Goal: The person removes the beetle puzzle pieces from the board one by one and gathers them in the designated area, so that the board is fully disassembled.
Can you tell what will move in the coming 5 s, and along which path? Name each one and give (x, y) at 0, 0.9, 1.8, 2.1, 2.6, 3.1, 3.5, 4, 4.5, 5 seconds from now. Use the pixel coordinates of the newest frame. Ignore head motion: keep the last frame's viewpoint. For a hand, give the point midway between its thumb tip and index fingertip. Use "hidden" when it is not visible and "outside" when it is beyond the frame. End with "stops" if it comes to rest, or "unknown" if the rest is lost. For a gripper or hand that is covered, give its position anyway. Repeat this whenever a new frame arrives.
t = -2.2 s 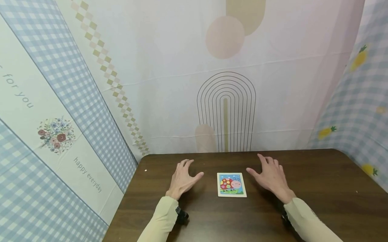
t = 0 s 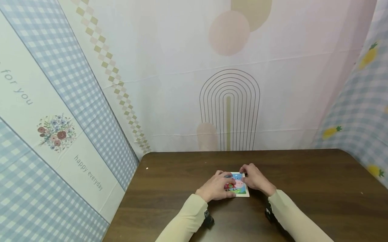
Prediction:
blue sky corner puzzle piece: (239, 177) (239, 177) (239, 177) (239, 179) (239, 178) (238, 179) (238, 179) (241, 179) (262, 179) (283, 179)
left hand: (236, 189) (237, 189) (238, 193) (238, 192) (238, 192) (235, 193) (228, 187) stops
right hand: (242, 177) (242, 177) (243, 182) (243, 182) (242, 180) (241, 181) (241, 181) (244, 180) (265, 180) (287, 180)

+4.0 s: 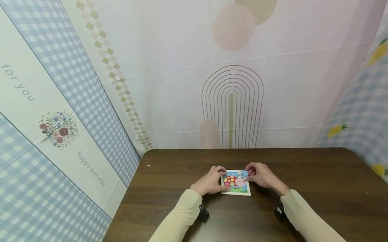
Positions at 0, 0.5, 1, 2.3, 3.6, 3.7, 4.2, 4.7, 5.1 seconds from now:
blue sky corner puzzle piece: (244, 174) (265, 174) (285, 174) (290, 173) stops
right hand: (247, 175) (268, 175) (289, 174) (290, 171) (245, 182) stops

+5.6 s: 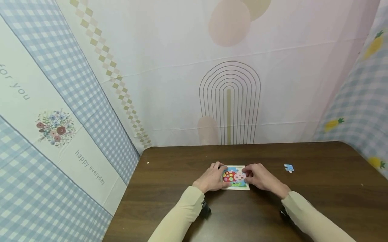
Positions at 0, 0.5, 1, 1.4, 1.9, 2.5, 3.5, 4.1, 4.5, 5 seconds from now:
pink beetle face puzzle piece: (240, 176) (250, 176) (270, 178) (284, 181) (292, 181) (293, 182) hidden (294, 183) stops
right hand: (244, 177) (254, 177) (273, 180) (288, 182) (296, 181) (298, 182) (265, 180) (244, 186) stops

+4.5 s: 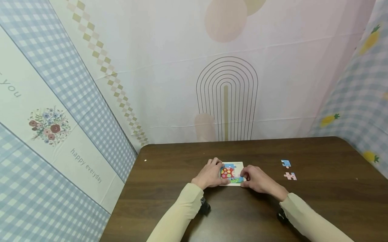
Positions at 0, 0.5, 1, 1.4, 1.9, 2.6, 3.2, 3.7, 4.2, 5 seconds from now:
blue and green corner puzzle piece: (240, 180) (240, 180) (240, 179) (240, 179) (246, 180) (270, 184) (291, 189) (297, 191) stops
right hand: (242, 181) (242, 181) (242, 180) (243, 181) (249, 181) (273, 186) (293, 191) (300, 192) (300, 191) (283, 178)

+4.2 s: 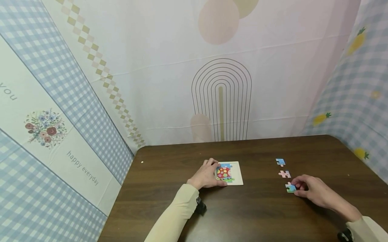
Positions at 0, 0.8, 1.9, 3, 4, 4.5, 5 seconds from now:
blue sky edge puzzle piece: (226, 166) (226, 166) (226, 166) (227, 164) (226, 163) (235, 162) (253, 160)
right hand: (294, 188) (278, 176) (232, 166) (232, 164) (231, 164) (241, 163) (260, 160)

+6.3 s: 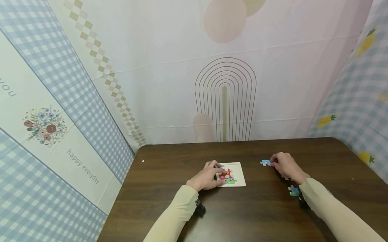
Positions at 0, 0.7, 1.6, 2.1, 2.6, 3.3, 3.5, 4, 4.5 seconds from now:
red spotted puzzle piece: (229, 173) (229, 173) (229, 173) (228, 172) (228, 174) (229, 172) (232, 173) (247, 176) (265, 177)
right hand: (272, 163) (252, 166) (232, 174) (232, 174) (232, 176) (233, 174) (234, 175) (249, 177) (266, 179)

